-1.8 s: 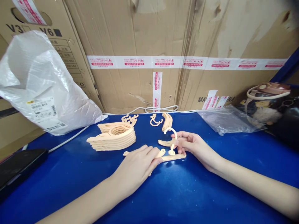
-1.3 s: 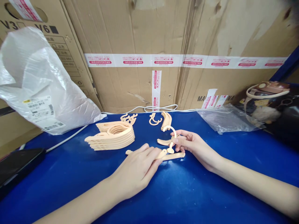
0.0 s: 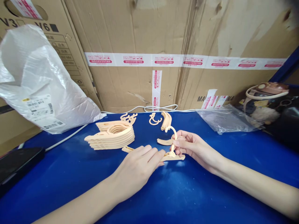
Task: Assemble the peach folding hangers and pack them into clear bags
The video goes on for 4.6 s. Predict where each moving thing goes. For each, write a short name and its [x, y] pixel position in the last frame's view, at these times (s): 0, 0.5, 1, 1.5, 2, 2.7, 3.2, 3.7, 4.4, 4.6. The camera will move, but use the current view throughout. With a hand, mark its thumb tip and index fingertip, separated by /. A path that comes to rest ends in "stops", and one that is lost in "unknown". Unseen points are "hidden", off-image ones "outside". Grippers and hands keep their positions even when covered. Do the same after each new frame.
peach hanger hook: [175, 133] [178, 132] [179, 133] [177, 133] [161, 129] [153, 131] [154, 133] [155, 133] stops
peach curved hanger arm: [145, 154] [145, 155] [145, 157] [145, 163] [143, 172] [134, 174] stops
left hand: [164, 162]/[164, 154] [164, 162]/[164, 154] [165, 163]/[166, 155] [164, 162]/[161, 170] [163, 155]/[161, 159] [157, 145]/[157, 157] [157, 146]/[163, 150] [157, 146]/[164, 150] [158, 147]/[164, 153] [158, 148]/[164, 150]
right hand: [172, 141]/[173, 140] [174, 142]/[179, 140] [174, 142]/[175, 130] [173, 144]/[173, 131] [167, 167]/[161, 155] [172, 157]/[171, 158] [170, 160]/[165, 156] stops

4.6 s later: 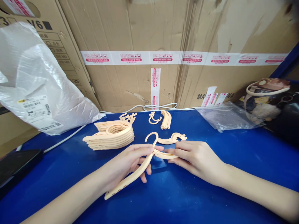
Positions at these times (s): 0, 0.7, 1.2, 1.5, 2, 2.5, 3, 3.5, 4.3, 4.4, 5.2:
peach hanger hook: [156, 134] [156, 133] [157, 135] [157, 135] [158, 137] [164, 140] [165, 141] [161, 144] [172, 132] [169, 140] [170, 143]
peach curved hanger arm: [134, 177] [134, 176] [135, 177] [135, 177] [137, 177] [134, 173] [135, 172] [136, 171] [174, 163] [175, 164] [176, 160]
peach curved hanger arm: [171, 157] [171, 163] [172, 165] [172, 166] [172, 164] [173, 153] [172, 146] [168, 148] [179, 130] [172, 133] [173, 136]
peach hanger end clip: [171, 140] [171, 140] [171, 140] [171, 140] [171, 140] [171, 140] [171, 140] [171, 140] [165, 143] [162, 148] [153, 151]
peach hanger end clip: [178, 134] [178, 134] [178, 134] [178, 134] [178, 134] [178, 134] [178, 134] [178, 134] [163, 140] [162, 144] [156, 147]
left hand: [157, 148]/[164, 149] [158, 150]/[164, 151] [158, 150]/[164, 154] [158, 152]/[163, 157] [161, 155]/[157, 168] [164, 167]/[150, 174] [164, 164]/[153, 171] [166, 173]/[156, 174] [163, 169]/[166, 167] [163, 170]/[171, 162] [151, 160]/[159, 157]
right hand: [172, 159]/[166, 155] [172, 167]/[164, 160] [171, 169]/[162, 160] [171, 170]/[161, 159] [171, 168]/[163, 161] [172, 162]/[170, 150] [173, 162]/[166, 155] [168, 163]/[162, 156] [178, 136]/[177, 138] [176, 140]/[173, 143] [175, 138]/[173, 138]

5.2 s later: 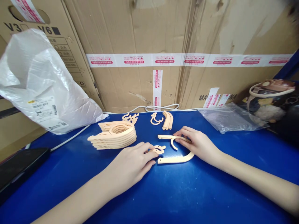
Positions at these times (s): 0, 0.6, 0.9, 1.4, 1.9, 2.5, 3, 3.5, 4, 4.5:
peach curved hanger arm: [178, 160] [174, 160] [173, 161] [175, 167] [177, 159] [177, 159] [178, 161] [177, 162] stops
peach curved hanger arm: [174, 137] [174, 138] [177, 139] [179, 140] [181, 134] [180, 134] [180, 136] [178, 140] stops
peach hanger end clip: [155, 151] [151, 154] [149, 154] [146, 151] [154, 156] [156, 162] [158, 163] [157, 166] [157, 167] [157, 169]
left hand: [153, 160]/[161, 157] [144, 155]/[156, 155] [143, 148]/[153, 149] [154, 151]/[150, 147] [157, 157]/[154, 166] [162, 166]/[156, 168] [160, 167]/[157, 163] [159, 165]/[154, 163] [162, 166]/[153, 168] [163, 167]/[155, 169]
right hand: [177, 139]/[175, 139] [173, 153]/[174, 151] [170, 163]/[171, 165] [172, 170]/[172, 168] [172, 164]/[167, 160] [170, 164]/[172, 164] [172, 166]/[174, 170] [169, 167]/[175, 171] [169, 168]/[177, 173] [170, 168]/[178, 172]

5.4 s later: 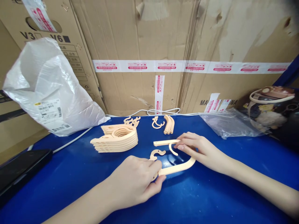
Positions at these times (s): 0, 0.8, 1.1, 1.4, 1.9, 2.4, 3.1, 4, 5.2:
peach hanger hook: [171, 147] [170, 140] [170, 141] [170, 142] [169, 142] [166, 153] [170, 170] [171, 178] hidden
peach curved hanger arm: [179, 168] [176, 185] [174, 187] [170, 184] [170, 179] [173, 179] [182, 195] [152, 187] [156, 148]
peach curved hanger arm: [173, 141] [176, 137] [176, 137] [175, 138] [175, 139] [170, 148] [181, 170] [183, 193] [167, 167]
peach hanger end clip: [155, 176] [155, 178] [160, 174] [162, 172] [172, 168] [163, 171] [146, 164] [158, 164] [162, 145]
peach hanger end clip: [154, 152] [154, 152] [154, 152] [154, 152] [154, 152] [154, 152] [154, 152] [190, 143] [183, 151]
left hand: [161, 173]/[153, 179] [158, 165]/[164, 165] [148, 166]/[169, 167] [150, 174]/[175, 171] [165, 183]/[175, 178] [164, 179]/[174, 180] [167, 190]/[183, 190] [161, 170]/[157, 164] [170, 171]/[167, 177]
right hand: [180, 147]/[176, 151] [179, 148]/[173, 145] [178, 149]/[173, 147] [178, 150]/[172, 147] [178, 151]/[171, 145] [178, 154]/[172, 152] [170, 153]/[165, 148] [183, 135]/[178, 136] [181, 150]/[189, 161]

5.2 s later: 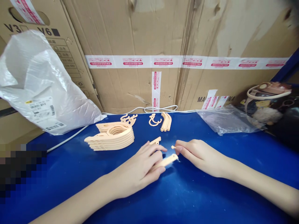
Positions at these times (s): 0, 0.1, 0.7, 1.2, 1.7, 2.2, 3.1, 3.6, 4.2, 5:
peach hanger hook: hidden hidden hidden hidden hidden hidden hidden [156, 161] [158, 158] [166, 156]
peach curved hanger arm: [150, 146] [151, 143] [152, 143] [152, 143] [154, 146] [155, 147] [154, 146] [146, 152] [145, 153] [152, 168]
peach curved hanger arm: [161, 164] [160, 159] [160, 161] [159, 160] [160, 164] [161, 166] [160, 171] [159, 186] [164, 186] [173, 169]
peach hanger end clip: [156, 142] [157, 140] [158, 142] [158, 142] [160, 147] [161, 148] [161, 146] [157, 148] [154, 144] [154, 147]
peach hanger end clip: [177, 148] [177, 151] [180, 150] [179, 151] [180, 158] [182, 161] [185, 165] [175, 162] [171, 167] [168, 151]
left hand: [164, 168]/[161, 174] [163, 163]/[160, 170] [163, 163]/[159, 169] [163, 161]/[157, 168] [164, 166]/[160, 172] [163, 169]/[163, 174] [161, 163]/[158, 173] [153, 153]/[159, 155] [150, 152]/[156, 149] [148, 156]/[161, 155]
right hand: [175, 147]/[184, 158] [175, 148]/[183, 158] [172, 154]/[182, 163] [173, 152]/[182, 164] [175, 159]/[184, 163] [175, 162]/[184, 161] [176, 169]/[183, 167] [182, 179]/[181, 181] [181, 191]/[179, 183] [178, 150]/[175, 154]

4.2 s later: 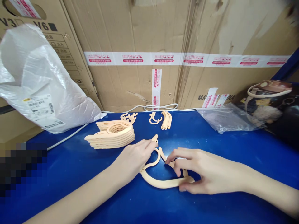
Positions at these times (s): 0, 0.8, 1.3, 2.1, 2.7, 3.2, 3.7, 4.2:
peach hanger hook: [159, 156] [168, 154] [162, 162] [157, 154] [157, 154] [157, 154] [156, 155] [106, 116]
peach curved hanger arm: [146, 151] [153, 166] [169, 179] [167, 170] [167, 170] [167, 171] [167, 171] [114, 124]
peach curved hanger arm: [165, 184] [174, 167] [174, 155] [169, 142] [169, 143] [169, 143] [170, 143] [117, 108]
peach hanger end clip: [155, 142] [155, 146] [156, 168] [153, 162] [154, 163] [154, 163] [153, 164] [100, 122]
peach hanger end clip: [173, 165] [170, 149] [159, 156] hidden hidden hidden hidden hidden
left hand: [151, 150]/[157, 147] [150, 154]/[162, 153] [162, 188]/[166, 152] [159, 171]/[164, 139] [156, 169]/[164, 138] [157, 169]/[162, 140] [165, 178]/[166, 139] [115, 122]/[117, 105]
right hand: [183, 188]/[181, 181] [179, 149]/[176, 152] [172, 160]/[169, 155] [172, 147]/[181, 156] [171, 150]/[174, 156] [170, 152]/[175, 157] [177, 137]/[179, 158] [173, 173]/[161, 155]

